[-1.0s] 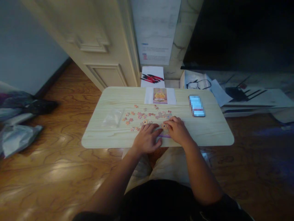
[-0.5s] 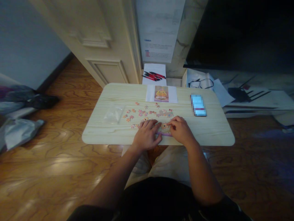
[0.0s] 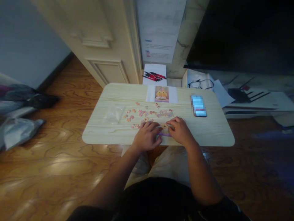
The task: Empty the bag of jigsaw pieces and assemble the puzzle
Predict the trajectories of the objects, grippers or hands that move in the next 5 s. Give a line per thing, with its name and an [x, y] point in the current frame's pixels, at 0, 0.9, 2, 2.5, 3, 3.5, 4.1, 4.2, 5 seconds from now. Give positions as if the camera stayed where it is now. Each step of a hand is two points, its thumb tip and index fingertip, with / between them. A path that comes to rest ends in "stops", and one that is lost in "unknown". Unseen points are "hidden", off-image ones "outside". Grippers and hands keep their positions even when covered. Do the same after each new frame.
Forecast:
yellow jigsaw piece with black dot: [146, 120] [146, 120] [147, 119] [151, 123] [158, 124] stops
left hand: [160, 138]/[163, 131] [145, 122]/[144, 119] [147, 122]/[147, 118] [152, 125]/[152, 121] [157, 127]/[158, 121] [159, 131]/[162, 129] [157, 132]/[160, 126] stops
right hand: [170, 127]/[166, 124] [171, 125]/[167, 123] [172, 126]/[168, 123] [171, 126]/[167, 123] [171, 127]/[169, 124] [170, 126]/[168, 123] [166, 126]/[165, 126] [162, 128]/[162, 127] [162, 127]/[159, 125]

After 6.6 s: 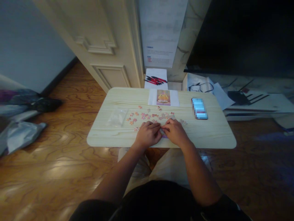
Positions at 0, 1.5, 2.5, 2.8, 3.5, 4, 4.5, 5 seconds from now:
left hand: [159, 132]/[162, 128] [161, 137]/[165, 133] [160, 136]/[162, 131] [158, 135]/[158, 134] [157, 134]/[160, 127] [158, 134]/[161, 129] [158, 135]/[161, 130] [158, 136]/[163, 130]
right hand: [164, 128]/[161, 129] [169, 128]/[169, 126] stops

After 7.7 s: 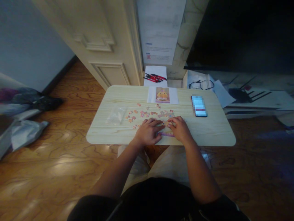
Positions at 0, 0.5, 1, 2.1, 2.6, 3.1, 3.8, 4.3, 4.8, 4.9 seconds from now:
left hand: [160, 135]/[166, 128] [160, 136]/[165, 128] [160, 136]/[165, 126] [158, 135]/[159, 133] [159, 140]/[162, 132] [158, 137]/[160, 128] stops

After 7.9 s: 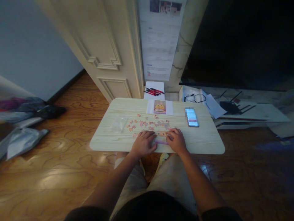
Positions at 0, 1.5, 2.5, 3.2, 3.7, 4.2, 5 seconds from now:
left hand: [156, 145]/[158, 137] [159, 144]/[160, 135] [146, 140]/[146, 133] [139, 140]/[136, 129] [131, 138]/[132, 131] [134, 139]/[137, 133] [138, 135]/[139, 135]
right hand: [169, 136]/[166, 133] [167, 137]/[166, 133] [151, 137]/[149, 135] [148, 137]/[145, 134] [135, 138]/[135, 136] [137, 137]/[137, 135] [163, 138]/[158, 136]

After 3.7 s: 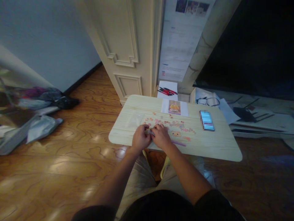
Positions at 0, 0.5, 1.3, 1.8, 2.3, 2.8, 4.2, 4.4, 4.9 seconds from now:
left hand: [147, 134]/[148, 127] [150, 135]/[153, 130] [155, 133]/[154, 132] [154, 134]/[155, 132] [159, 138]/[160, 135] [172, 151]/[176, 147] [168, 139]/[168, 131] stops
right hand: [151, 134]/[151, 132] [153, 134]/[153, 132] [178, 138]/[173, 135] [182, 139]/[176, 135] [183, 143]/[183, 140] [182, 143]/[181, 142] [182, 134]/[178, 130] [186, 135]/[182, 130] [174, 121]/[172, 118]

